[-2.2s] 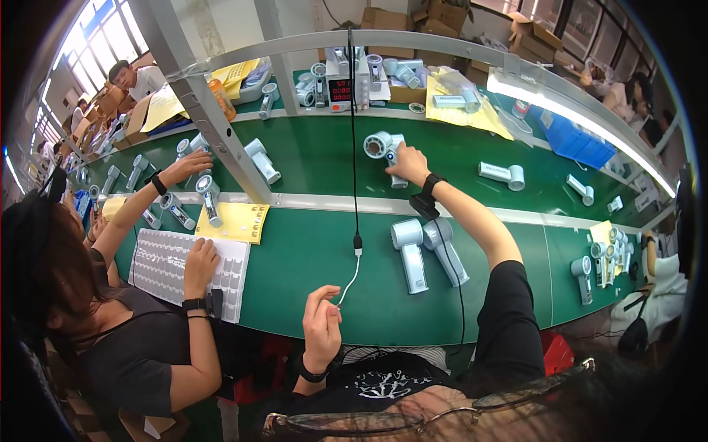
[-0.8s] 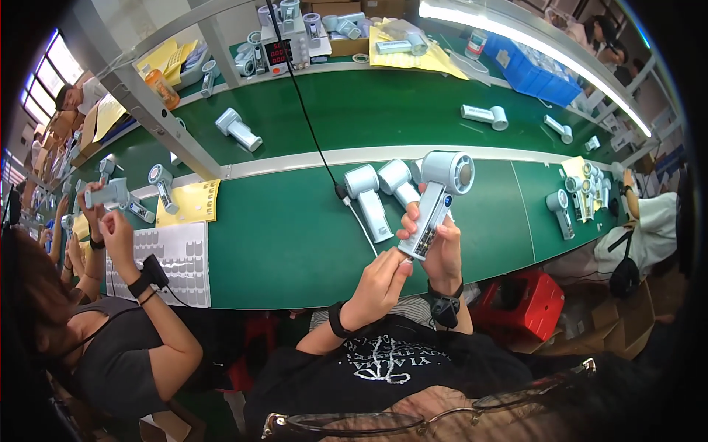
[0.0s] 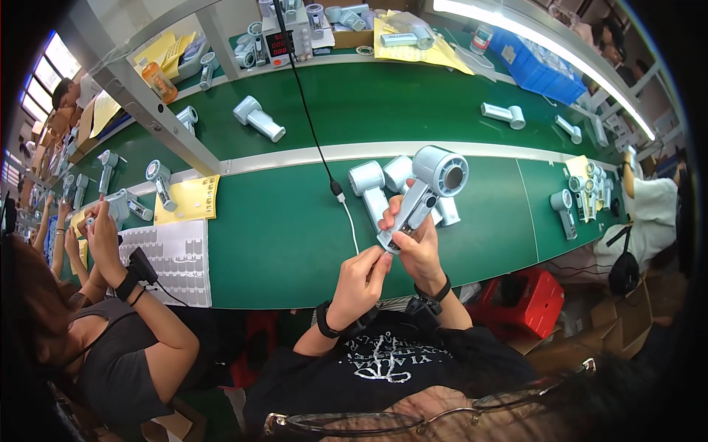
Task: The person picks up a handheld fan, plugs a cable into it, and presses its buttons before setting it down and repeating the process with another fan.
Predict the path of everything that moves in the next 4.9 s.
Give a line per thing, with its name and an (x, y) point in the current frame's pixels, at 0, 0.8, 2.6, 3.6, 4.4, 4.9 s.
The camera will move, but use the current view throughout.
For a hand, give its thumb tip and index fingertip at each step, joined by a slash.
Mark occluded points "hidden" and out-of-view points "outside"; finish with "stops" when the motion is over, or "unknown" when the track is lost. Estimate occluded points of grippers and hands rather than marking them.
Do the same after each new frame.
white charging cable: (352, 227) (351, 222) (323, 231) (321, 222) (325, 235) (354, 224)
light blue handheld fan: (425, 193) (418, 199) (565, 225) (510, 107) stops
light blue handheld fan: (258, 117) (258, 117) (258, 117) (258, 117) (422, 148) (411, 186)
left hand: (387, 256)/(382, 265) (374, 254)/(377, 261) (320, 259)/(318, 277) (324, 250)/(325, 267) (373, 253)/(378, 262) (396, 256)/(396, 253)
right hand: (391, 236)/(407, 180) (382, 233)/(403, 185) (553, 246)/(618, 235) (420, 95)/(436, 73) (417, 191)/(409, 160) (427, 210)/(394, 184)

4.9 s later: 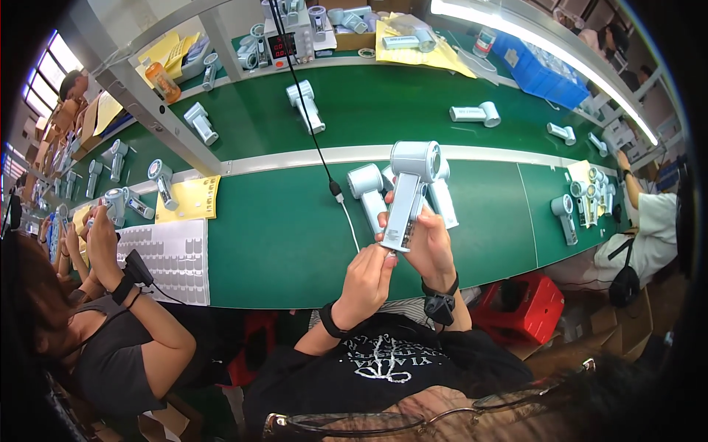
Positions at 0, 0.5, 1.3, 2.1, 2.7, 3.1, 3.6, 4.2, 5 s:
white charging cable: (352, 227) (348, 224) (346, 222) (328, 231) (312, 222) (316, 227) (315, 229) (318, 241) (347, 229)
light blue handheld fan: (408, 190) (412, 189) (387, 214) (424, 240) (582, 246) (472, 103) stops
light blue handheld fan: (305, 105) (305, 105) (305, 105) (305, 105) (305, 105) (305, 105) (402, 81) (429, 152) (410, 202)
left hand: (392, 259)/(393, 256) (379, 252)/(377, 253) (353, 264)/(354, 276) (317, 270)/(340, 269) (324, 257)/(326, 272) (336, 259)/(341, 260) (330, 259)/(334, 263) (366, 261)/(372, 268) (380, 264)/(377, 271)
right hand: (423, 214)/(391, 188) (381, 227)/(392, 194) (395, 245)/(414, 181) (440, 262)/(484, 210) (616, 309)/(622, 249) (475, 104)/(490, 107) (405, 114)/(415, 105) (426, 190)/(411, 146) (392, 239)/(395, 187)

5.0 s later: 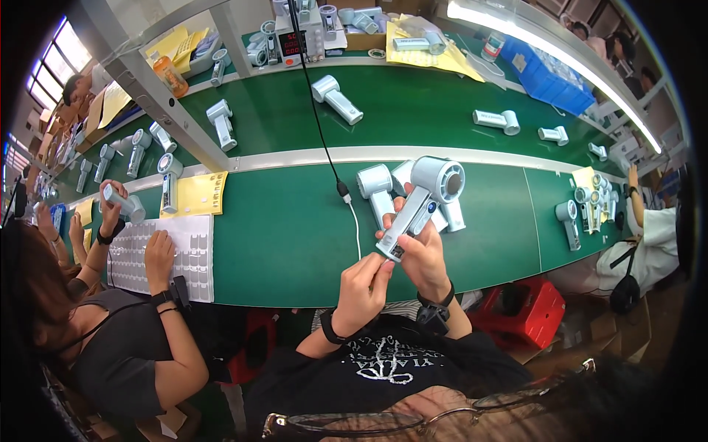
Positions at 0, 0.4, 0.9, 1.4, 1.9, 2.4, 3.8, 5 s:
white charging cable: (356, 228) (358, 225) (344, 239) (334, 208) (348, 239) (328, 236) (336, 224) (333, 224)
light blue handheld fan: (421, 202) (412, 210) (332, 208) (350, 215) (420, 255) (569, 227) (560, 203) (529, 120)
light blue handheld fan: (335, 98) (335, 98) (361, 94) (464, 132) (476, 190) stops
light blue handheld fan: (221, 123) (221, 123) (221, 123) (221, 123) (221, 123) (221, 123) (221, 123) (360, 107)
left hand: (389, 263)/(385, 270) (377, 266)/(377, 267) (316, 259)/(325, 272) (326, 266)/(335, 279) (362, 282)/(373, 288) (306, 263)/(320, 266) (338, 252)/(346, 264) (319, 253)/(330, 267)
right hand: (402, 238)/(405, 187) (380, 250)/(398, 195) (377, 127)/(367, 109) (469, 172)/(460, 152) (440, 272)/(461, 209) (576, 280)/(608, 228) (531, 218)/(502, 172) (353, 126)/(367, 109)

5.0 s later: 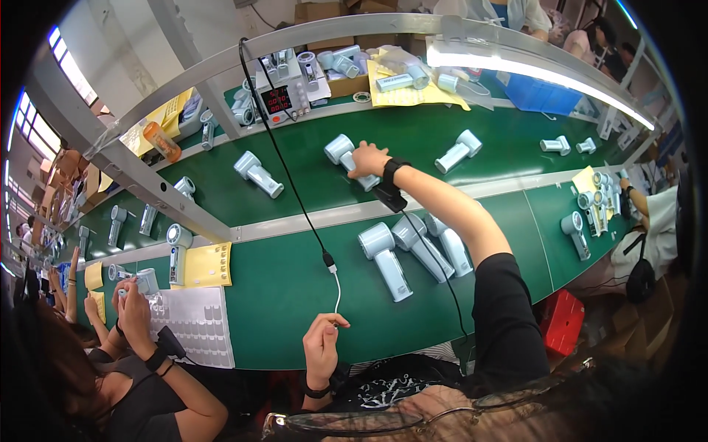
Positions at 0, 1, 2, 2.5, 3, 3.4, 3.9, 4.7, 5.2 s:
white charging cable: (338, 291) (344, 299) (356, 300) (353, 298) (351, 294) (355, 297) (352, 296) (348, 289) (336, 298)
light blue handheld fan: (351, 160) (478, 240) (422, 269) (414, 266) (428, 274) (425, 298) (438, 315) (437, 318) (590, 305)
left hand: (329, 322)/(341, 330) (373, 328)/(379, 335) (407, 318)/(406, 319) (396, 312)/(396, 316) (393, 317)/(393, 317) (378, 339)/(380, 348) (378, 333)/(381, 344) (373, 329)/(372, 337) (318, 325)/(328, 328)
right hand: (347, 180)/(358, 159) (470, 251)/(450, 236) (410, 291)/(405, 267) (393, 291)/(398, 263) (394, 309)/(414, 266) (436, 312)/(460, 254) (437, 327)/(461, 283) (432, 336)/(469, 286) (605, 296)/(594, 233)

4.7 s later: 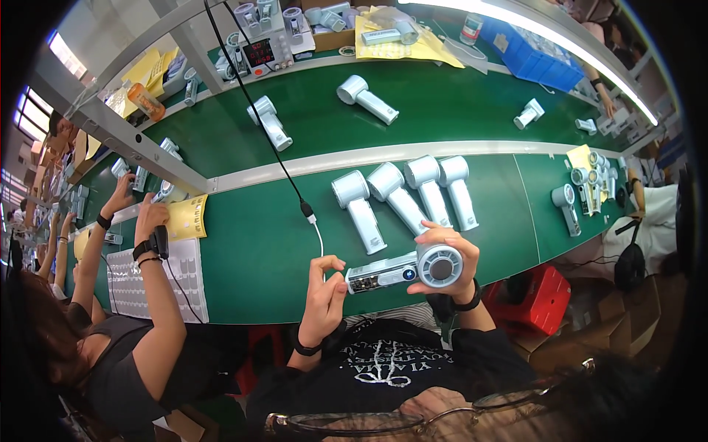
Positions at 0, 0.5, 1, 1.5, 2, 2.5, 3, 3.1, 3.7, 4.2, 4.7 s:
white charging cable: (320, 238) (307, 247) (308, 233) (306, 239) (306, 239) (301, 249) (294, 264) (296, 259) (309, 259) (320, 259) (326, 260)
light blue handheld fan: (407, 270) (581, 276) (582, 263) (463, 102) (488, 113) stops
light blue handheld fan: (366, 98) (366, 98) (366, 98) (366, 98) (388, 84) (308, 106) (347, 256) (373, 304) (420, 262) (418, 236) (403, 220)
light blue handheld fan: (270, 122) (270, 122) (270, 122) (270, 122) (270, 122) (322, 126) (307, 220) (332, 293) (366, 290) stops
left hand: (344, 281)/(344, 291) (287, 275)/(299, 279) (317, 265)/(320, 263) (307, 272)/(311, 271) (302, 274)/(308, 278) (291, 287)/(299, 290) (259, 295)/(282, 299) (261, 293)/(283, 299) unknown
right hand: (406, 294)/(447, 241) (598, 272)/(588, 200) (614, 247)/(606, 171) (475, 102)/(495, 104) (422, 108)/(431, 90) (348, 127)/(361, 100) (401, 218)/(396, 185) (414, 265)/(402, 239) (436, 262)/(441, 232) (433, 243)/(405, 221) (417, 232)/(393, 211)

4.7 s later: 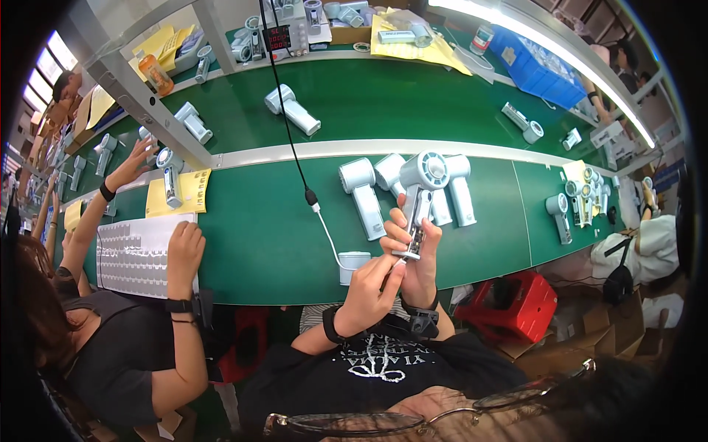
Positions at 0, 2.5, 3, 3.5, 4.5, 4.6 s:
white charging cable: (331, 241) (311, 219) (313, 213) (312, 216) (325, 236) (326, 237)
light blue handheld fan: (418, 199) (558, 223) (582, 236) (455, 100) stops
light blue handheld fan: (291, 108) (291, 108) (291, 108) (291, 108) (425, 181) (425, 183)
left hand: (400, 268)/(400, 267) (296, 253)/(302, 271) (313, 247)/(322, 255) (303, 250)/(309, 262) (378, 269)/(384, 275) (382, 269)/(386, 275)
right hand: (423, 218)/(401, 197) (571, 261)/(604, 223) (601, 227)/(598, 161) (449, 105)/(473, 97) (421, 207)/(406, 178) (421, 209)/(407, 179)

